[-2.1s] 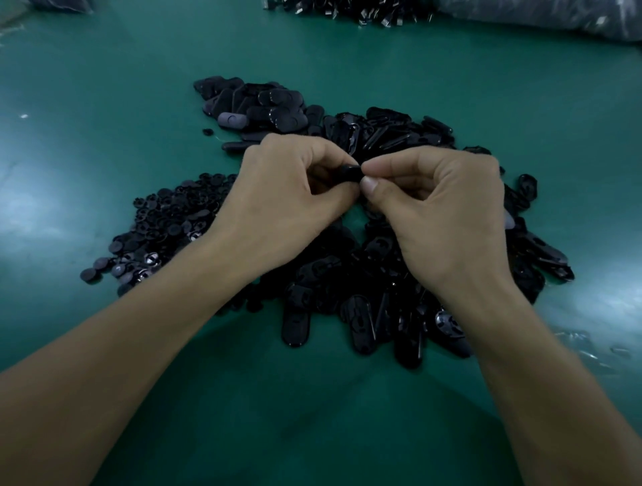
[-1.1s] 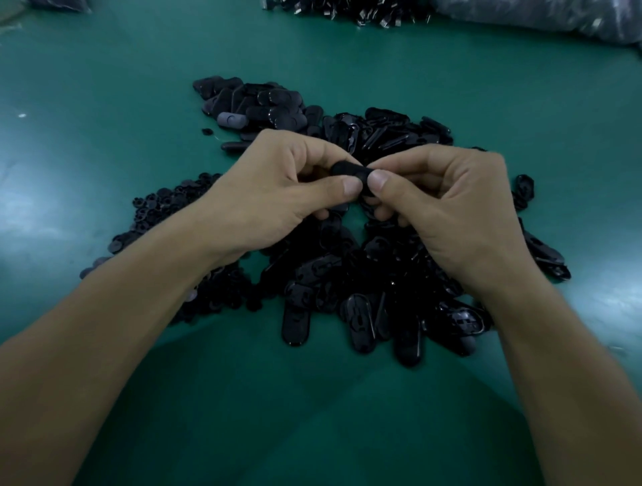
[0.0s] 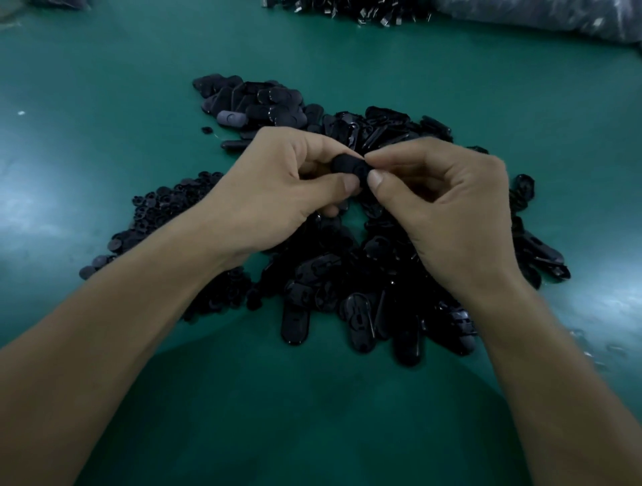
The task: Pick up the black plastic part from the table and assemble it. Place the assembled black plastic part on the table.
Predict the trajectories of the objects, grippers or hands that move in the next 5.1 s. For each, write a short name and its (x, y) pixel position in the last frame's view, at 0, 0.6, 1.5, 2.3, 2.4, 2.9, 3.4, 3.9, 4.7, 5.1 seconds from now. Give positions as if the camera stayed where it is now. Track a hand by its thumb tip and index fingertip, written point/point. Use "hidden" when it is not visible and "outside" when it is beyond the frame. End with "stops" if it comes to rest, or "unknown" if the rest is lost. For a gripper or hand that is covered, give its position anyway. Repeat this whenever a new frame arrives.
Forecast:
black oval plastic shell: (352, 167) (350, 163) (364, 165) (349, 164) (348, 163) (356, 172) (358, 171) (359, 173) (299, 121) (275, 111)
left hand: (353, 184)/(370, 180) (358, 183)/(371, 174) (364, 184)/(382, 172) (361, 172)/(369, 175) (358, 172)/(365, 175) (355, 185)/(372, 186) (356, 179)/(358, 168) (357, 178)/(355, 173) (281, 119)/(287, 109) (269, 97)/(268, 98)
right hand: (373, 171)/(368, 154) (369, 162)/(359, 156) (377, 155)/(367, 164) (368, 162)/(365, 146) (369, 164)/(368, 145) (363, 180)/(367, 172) (362, 183)/(371, 175) (366, 180)/(371, 180) (384, 183)/(382, 173) (372, 193)/(388, 173)

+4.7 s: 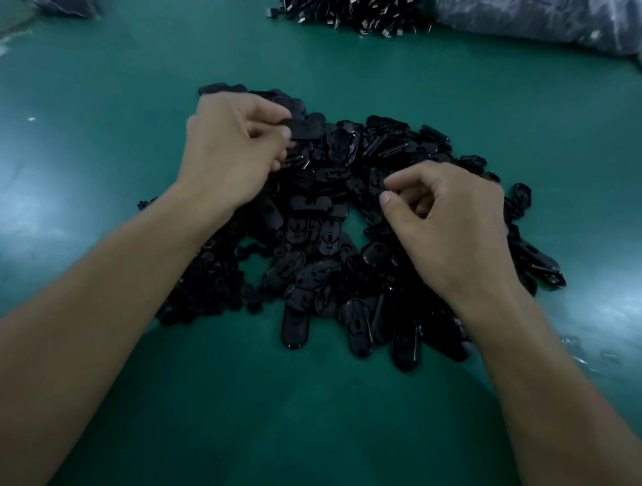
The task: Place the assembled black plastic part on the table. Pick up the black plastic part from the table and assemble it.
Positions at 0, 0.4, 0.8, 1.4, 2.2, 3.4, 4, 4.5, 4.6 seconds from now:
black oval plastic shell: (302, 129) (278, 119) hidden hidden hidden hidden hidden hidden hidden
black oval plastic shell: hidden hidden (397, 216) (415, 163) (374, 167) (290, 121) (308, 130) (344, 166) (346, 168)
small round black button: hidden hidden hidden hidden hidden hidden (306, 166) (374, 175) (369, 176)
left hand: (285, 127)/(291, 118) (273, 105)/(272, 106) (283, 114)/(275, 113) (361, 166)/(360, 159) (356, 168)/(369, 152) (278, 121)/(282, 111) (293, 131)/(298, 119) (332, 167)/(339, 154) (334, 171)/(339, 156)
right hand: (384, 190)/(382, 181) (372, 200)/(388, 181) (378, 201)/(386, 198) (425, 158)/(418, 147) (395, 162)/(400, 153) (242, 236)/(252, 226) (304, 169)/(307, 178) (376, 175)/(375, 163) (371, 176)/(372, 162)

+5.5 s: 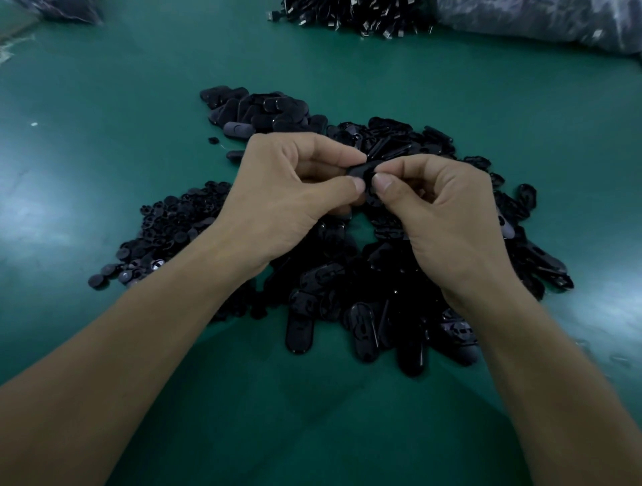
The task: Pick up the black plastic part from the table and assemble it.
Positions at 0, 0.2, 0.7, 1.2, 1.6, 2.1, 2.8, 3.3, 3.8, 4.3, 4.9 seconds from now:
black oval plastic shell: (365, 172) (367, 172) (363, 178) (368, 172) (369, 172) (368, 176) (365, 183) (353, 166) (366, 167) (368, 183) (362, 187)
left hand: (359, 188)/(362, 165) (361, 190)/(365, 165) (360, 194)/(368, 172) (362, 193)/(367, 166) (365, 194)/(368, 165) (365, 195)/(368, 169) (361, 200)/(368, 178) (360, 180)/(360, 165) (356, 175)/(360, 161) (364, 192)/(370, 173) (362, 196)/(364, 181)
right hand: (370, 174)/(369, 173) (373, 172)/(373, 176) (365, 183)/(365, 189) (374, 175)/(367, 183) (378, 171)/(374, 178) (377, 173)/(370, 183) (366, 186)/(367, 196) (376, 175)/(371, 155) (375, 171)/(377, 133) (369, 188)/(380, 178) (368, 190)/(373, 185)

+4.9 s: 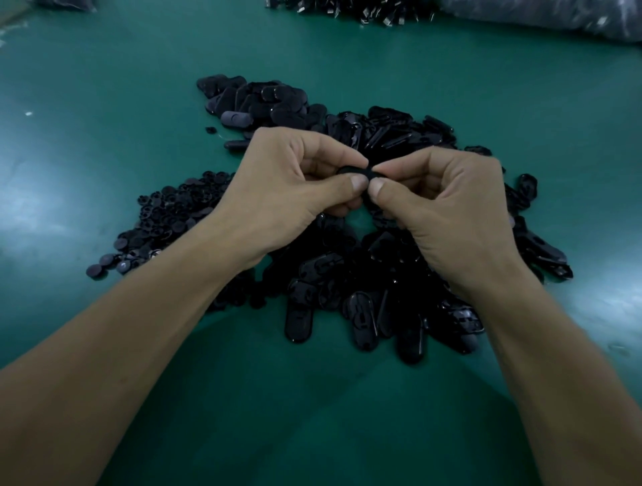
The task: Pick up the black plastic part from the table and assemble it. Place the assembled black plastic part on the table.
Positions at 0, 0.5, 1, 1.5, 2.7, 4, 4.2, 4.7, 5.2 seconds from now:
black oval plastic shell: (361, 175) (361, 177) (349, 163) (267, 100) hidden hidden hidden hidden hidden
black oval plastic shell: hidden hidden hidden hidden (355, 177) (361, 170) (300, 125) (272, 120) (274, 114)
left hand: (361, 185)/(363, 169) (359, 182)/(361, 172) (345, 164)/(344, 157) (269, 95)/(268, 92) (356, 158)/(360, 168) (366, 177)/(376, 162) (306, 123)/(303, 124) (284, 112)/(262, 88) (282, 112)/(267, 101)
right hand: (367, 179)/(372, 173) (369, 179)/(370, 168) (388, 169)/(378, 153) (367, 195)/(389, 147) (378, 176)/(372, 162) (368, 155)/(394, 135) (342, 180)/(336, 168) (229, 233)/(237, 221) (227, 225)/(238, 220)

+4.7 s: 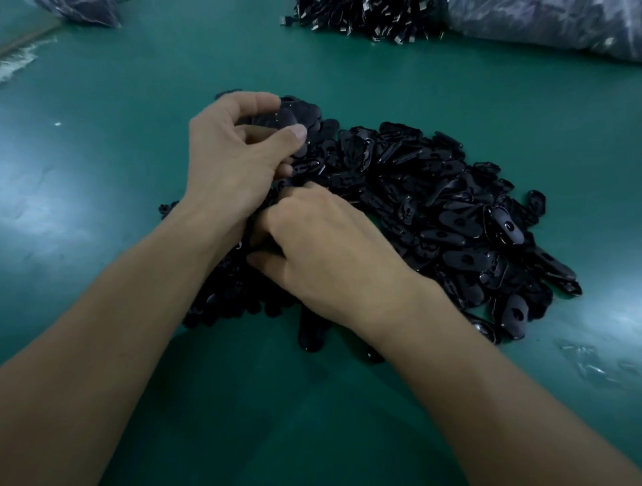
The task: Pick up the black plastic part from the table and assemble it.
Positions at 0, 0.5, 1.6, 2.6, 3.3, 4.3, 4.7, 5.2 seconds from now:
black oval plastic shell: (291, 135) (293, 130) (371, 168) (370, 175) (377, 185) (372, 200) (365, 200) (377, 186)
left hand: (302, 129)/(283, 105) (301, 128)/(287, 118) (362, 181)/(362, 161) (373, 196)/(386, 158) (371, 200)/(386, 173) (369, 210)/(393, 193) (366, 207)/(382, 193) (371, 195)/(372, 173)
right hand: (247, 243)/(254, 230) (246, 235)/(255, 230) (406, 175)/(410, 164) (402, 177)/(407, 168) (386, 183)/(388, 172) (390, 206)/(383, 204) (377, 212)/(373, 199) (382, 194)/(382, 181)

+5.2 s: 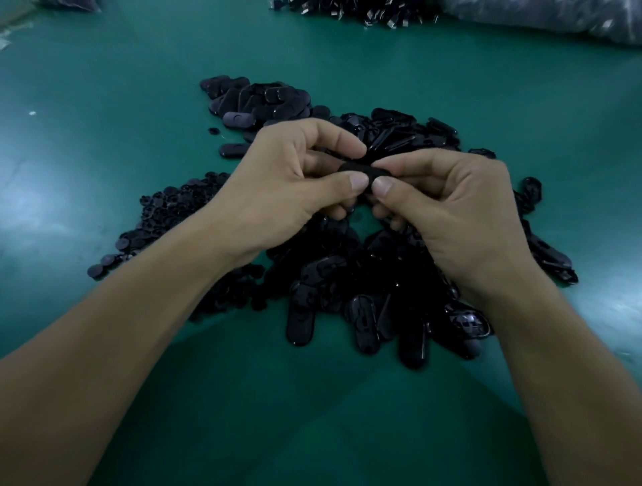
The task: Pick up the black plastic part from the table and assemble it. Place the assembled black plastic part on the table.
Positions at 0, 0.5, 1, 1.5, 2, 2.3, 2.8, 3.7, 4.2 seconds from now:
black oval plastic shell: (365, 173) (366, 175) (366, 182) (357, 184) (296, 112) (273, 99) hidden hidden hidden
black oval plastic shell: hidden hidden hidden hidden hidden (405, 215) (389, 217) (364, 183) (366, 172)
left hand: (359, 183)/(361, 160) (363, 181)/(362, 167) (365, 189)/(365, 176) (360, 186)/(353, 180) (294, 118)/(290, 110) (275, 99)/(275, 94) (282, 103)/(290, 86) (358, 172)/(353, 175) (348, 168)/(362, 166)
right hand: (370, 182)/(370, 168) (368, 183)/(372, 174) (368, 188)/(374, 182) (369, 188)/(366, 175) (393, 190)/(401, 168) (365, 204)/(392, 182) (368, 206)/(381, 200) (355, 185)/(354, 162) (375, 174)/(378, 157)

